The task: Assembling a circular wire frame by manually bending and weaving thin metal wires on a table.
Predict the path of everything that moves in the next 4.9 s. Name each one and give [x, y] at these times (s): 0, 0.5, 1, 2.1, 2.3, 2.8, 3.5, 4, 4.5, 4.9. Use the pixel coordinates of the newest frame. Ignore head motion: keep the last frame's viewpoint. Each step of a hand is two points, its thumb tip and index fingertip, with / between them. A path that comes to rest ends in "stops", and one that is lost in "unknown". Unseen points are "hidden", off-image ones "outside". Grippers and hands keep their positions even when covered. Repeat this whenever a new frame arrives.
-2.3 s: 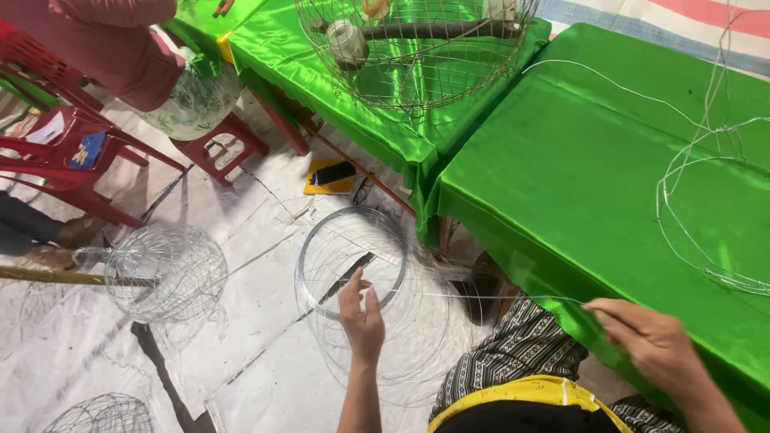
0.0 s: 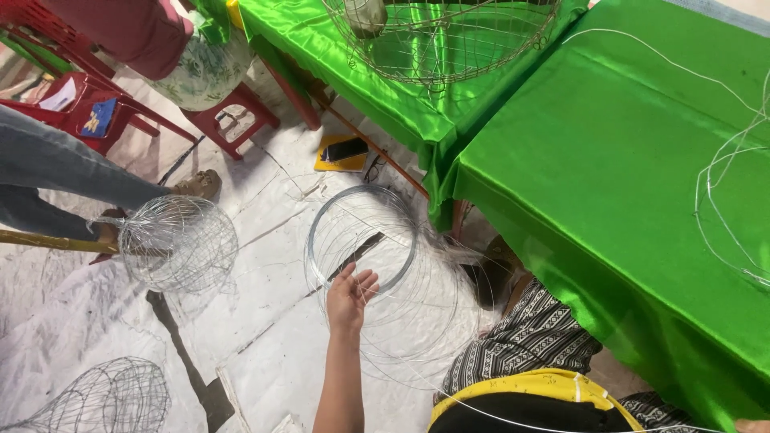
long thin silver wire strand: [505, 420] [518, 396] [493, 421] [474, 372] [469, 361] [426, 322] [444, 299] [440, 310] [464, 293] [451, 247]
left hand: [349, 278]/[352, 267] [362, 281]/[359, 264] [359, 273]/[366, 260] [361, 280]/[349, 266] [364, 280]/[349, 265] [376, 281]/[385, 265] [410, 288]/[428, 283] [450, 313]/[472, 317] [446, 332]/[464, 346] [382, 344]/[388, 343]

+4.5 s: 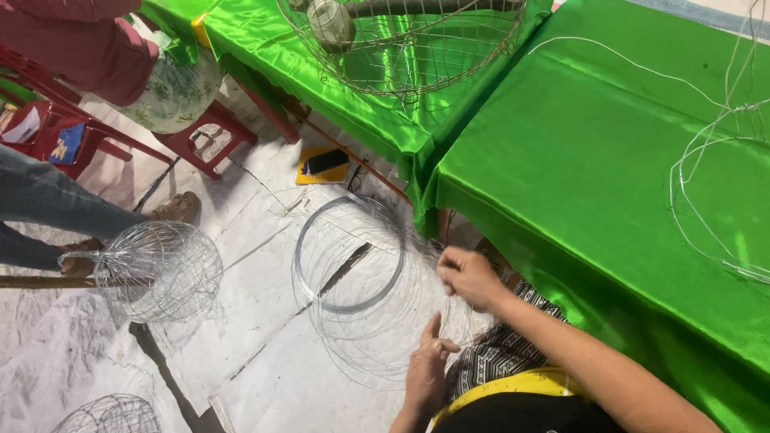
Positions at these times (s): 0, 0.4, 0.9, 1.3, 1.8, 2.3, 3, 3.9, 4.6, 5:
long thin silver wire strand: [455, 301] [437, 258] [550, 400] [638, 398] [741, 288] outside outside outside outside outside
left hand: [441, 342]/[459, 356] [378, 358]/[384, 355] [373, 319]/[328, 307] [437, 308]/[428, 281] [449, 235]/[456, 229] [477, 202]/[487, 192] [514, 209]/[529, 199] [648, 278]/[655, 274] [682, 262]/[696, 248] [701, 270]/[712, 260]
right hand: [441, 272]/[443, 278] [501, 270]/[502, 285] outside outside outside outside outside outside unknown

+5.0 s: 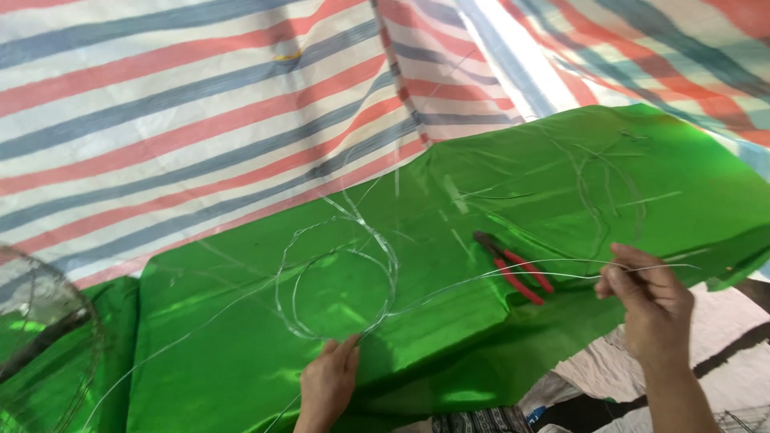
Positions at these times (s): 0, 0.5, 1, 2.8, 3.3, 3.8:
long thin silver wire strand: [475, 278] [461, 284] [466, 277] hidden hidden hidden
red-handled cutting pliers: [511, 266] [511, 266] [511, 266] [498, 249] [527, 283] [409, 427]
right hand: [613, 279]/[614, 254] [581, 280]/[569, 263] [572, 257]/[566, 248] [493, 264]/[508, 258] [538, 300]/[533, 303] outside/[414, 421]

